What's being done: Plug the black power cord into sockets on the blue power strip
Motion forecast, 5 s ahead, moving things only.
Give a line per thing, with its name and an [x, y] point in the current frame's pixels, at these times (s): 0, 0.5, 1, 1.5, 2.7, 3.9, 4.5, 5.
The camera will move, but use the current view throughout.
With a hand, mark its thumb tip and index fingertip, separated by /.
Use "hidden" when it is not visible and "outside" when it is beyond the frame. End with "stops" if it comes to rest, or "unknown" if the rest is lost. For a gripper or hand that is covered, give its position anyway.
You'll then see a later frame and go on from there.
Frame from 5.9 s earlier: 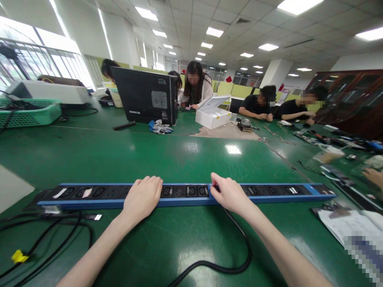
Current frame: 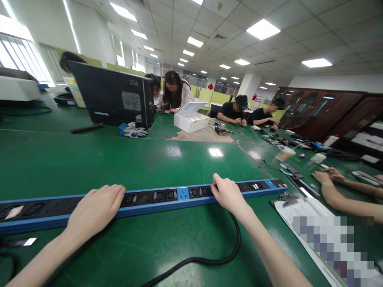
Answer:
black power cord with plug: [227, 260] [230, 261] [229, 258] [237, 252] [257, 229] [238, 197] [202, 198] [201, 197]
right hand: [215, 185]/[216, 184] [214, 186]/[216, 185] [214, 186]/[217, 184] [218, 187]/[219, 184] [242, 169]/[240, 169] [251, 166]/[243, 167] [239, 179]/[243, 181] [233, 176]/[238, 179]

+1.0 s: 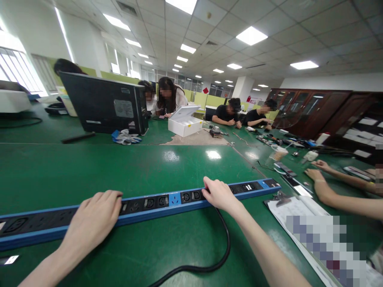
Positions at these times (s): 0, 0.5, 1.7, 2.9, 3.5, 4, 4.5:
black power cord with plug: [220, 264] [227, 257] [243, 232] [227, 201] [192, 203] stops
right hand: [205, 190]/[208, 188] [209, 191]/[210, 188] [229, 172]/[229, 172] [239, 169]/[233, 170] [230, 181]/[233, 184] [225, 179]/[229, 182] [225, 179]/[227, 179]

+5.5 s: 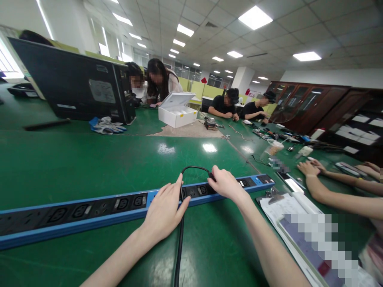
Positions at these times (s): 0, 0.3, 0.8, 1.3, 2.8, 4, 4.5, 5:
black power cord with plug: [183, 203] [183, 204] [183, 204] [184, 204] [183, 197] [185, 202] [225, 230] [227, 232]
left hand: [188, 198]/[184, 175] [182, 195]/[182, 175] [178, 206]/[185, 180] [180, 204]/[184, 178] [182, 205]/[184, 179] [181, 205]/[190, 192] [183, 206]/[192, 191] [184, 207]/[193, 190]
right hand: [210, 179]/[214, 177] [209, 179]/[214, 177] [210, 178]/[214, 175] [209, 177]/[214, 175] [228, 167]/[230, 167] [222, 176]/[222, 184] [244, 182]/[243, 181] [241, 185]/[236, 177]

